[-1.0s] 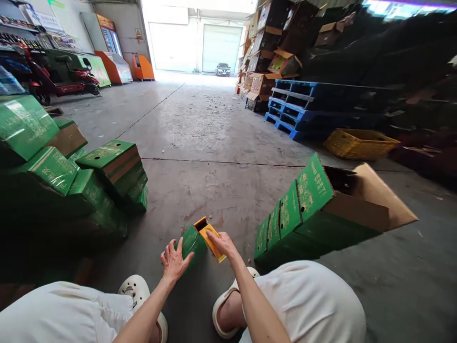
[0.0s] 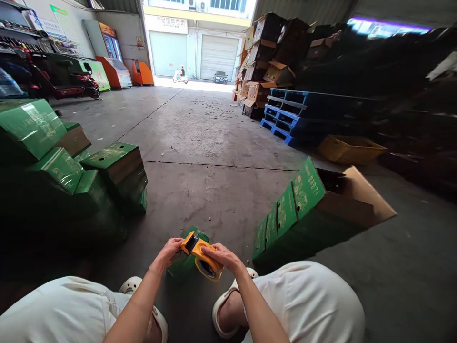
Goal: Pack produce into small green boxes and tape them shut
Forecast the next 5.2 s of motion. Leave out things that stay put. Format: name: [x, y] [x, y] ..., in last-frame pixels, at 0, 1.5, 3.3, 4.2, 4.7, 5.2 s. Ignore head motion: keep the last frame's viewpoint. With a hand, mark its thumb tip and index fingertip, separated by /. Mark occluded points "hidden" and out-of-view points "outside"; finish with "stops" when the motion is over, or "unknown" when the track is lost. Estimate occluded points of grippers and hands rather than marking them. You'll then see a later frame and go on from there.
small green cardboard box: [186, 255] [185, 256] [182, 242] [181, 244] [178, 241] [178, 236]
orange and yellow tape dispenser: [204, 257] [208, 265] [206, 262] [211, 270] [201, 263] [192, 257]
left hand: [189, 240]/[187, 243] [177, 234]/[177, 239] [176, 261]/[174, 231] [173, 257]/[170, 231] [169, 251]/[169, 230] [165, 240]/[168, 225]
right hand: [200, 249]/[206, 259] [204, 262]/[210, 269] [202, 258]/[206, 267] [205, 262]/[210, 273] unknown

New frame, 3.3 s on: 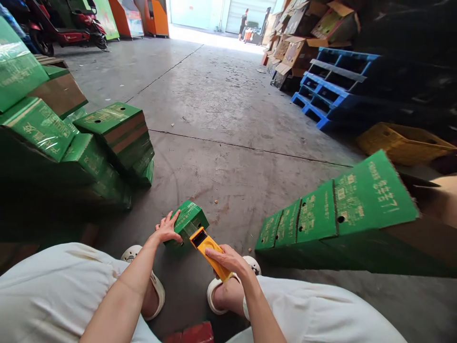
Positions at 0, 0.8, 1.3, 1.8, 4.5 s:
orange and yellow tape dispenser: [211, 253] [215, 262] [204, 250] [196, 241] hidden
left hand: [179, 241]/[179, 211] [176, 237]/[176, 210] [173, 230]/[174, 209] [170, 219]/[174, 204] [174, 237]/[182, 213]

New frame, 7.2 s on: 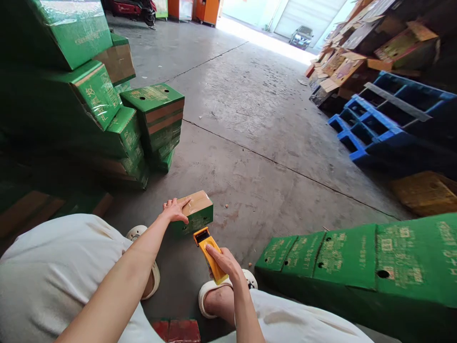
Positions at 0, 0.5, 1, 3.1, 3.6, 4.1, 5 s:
small green cardboard box: [191, 212] [192, 209] [193, 212] [235, 205] [225, 209] [165, 41] [155, 85]
orange and yellow tape dispenser: [211, 255] [204, 243] [206, 243] [225, 256] stops
left hand: [187, 222]/[188, 199] [186, 220]/[187, 196] [188, 223]/[188, 199] [213, 186]/[213, 188] [206, 194]/[210, 190] [171, 55]/[161, 34] [240, 192]/[240, 181]
right hand: [207, 245]/[210, 257] [200, 233]/[203, 244] [202, 228]/[203, 236] unknown

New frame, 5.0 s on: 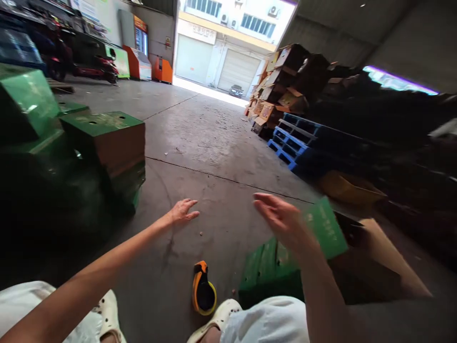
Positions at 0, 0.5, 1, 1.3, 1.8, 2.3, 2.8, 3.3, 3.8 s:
small green cardboard box: [353, 252] [373, 268] outside [221, 231] [168, 257] [164, 266] [163, 269] [163, 263] [163, 265]
left hand: [198, 213]/[198, 203] [353, 243]/[330, 239] [348, 193]/[332, 212] [198, 212]/[199, 217] [160, 240]/[163, 237] [153, 259]/[144, 255] [154, 258]/[143, 254] [146, 261]/[138, 251] [147, 253]/[146, 243]
right hand: [252, 202]/[252, 198] [383, 262]/[369, 262] outside [237, 231]/[237, 218] [187, 247]/[188, 242] [183, 263]/[188, 266] [184, 256]/[186, 254] [152, 269]/[159, 252] [164, 278]/[162, 267]

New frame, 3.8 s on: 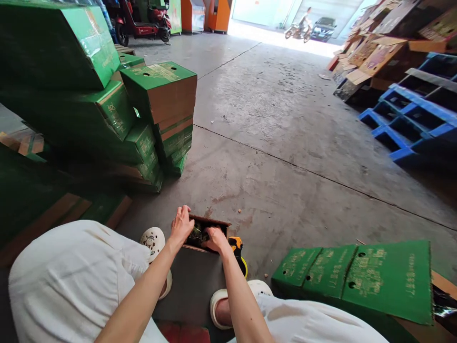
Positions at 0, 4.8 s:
left hand: [191, 219]/[190, 211] [193, 210]/[193, 218]
right hand: [203, 245]/[202, 235] [211, 266]/[212, 245]

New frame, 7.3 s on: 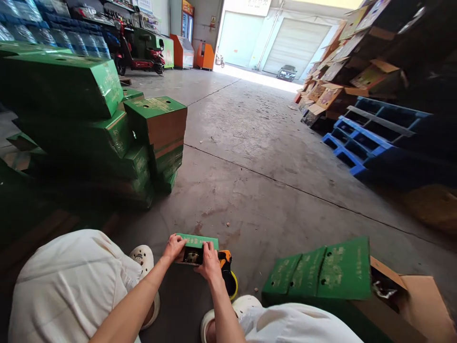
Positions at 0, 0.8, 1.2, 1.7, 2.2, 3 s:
left hand: [185, 239]/[185, 244] [197, 265]/[192, 246] [196, 257]/[195, 236] [191, 271]/[196, 236] [189, 270]/[197, 237] [194, 269]/[200, 237]
right hand: [198, 271]/[201, 242] [199, 255]/[200, 243] [197, 258]/[200, 238] [197, 256]/[198, 236] [203, 273]/[198, 238] [220, 268]/[222, 276]

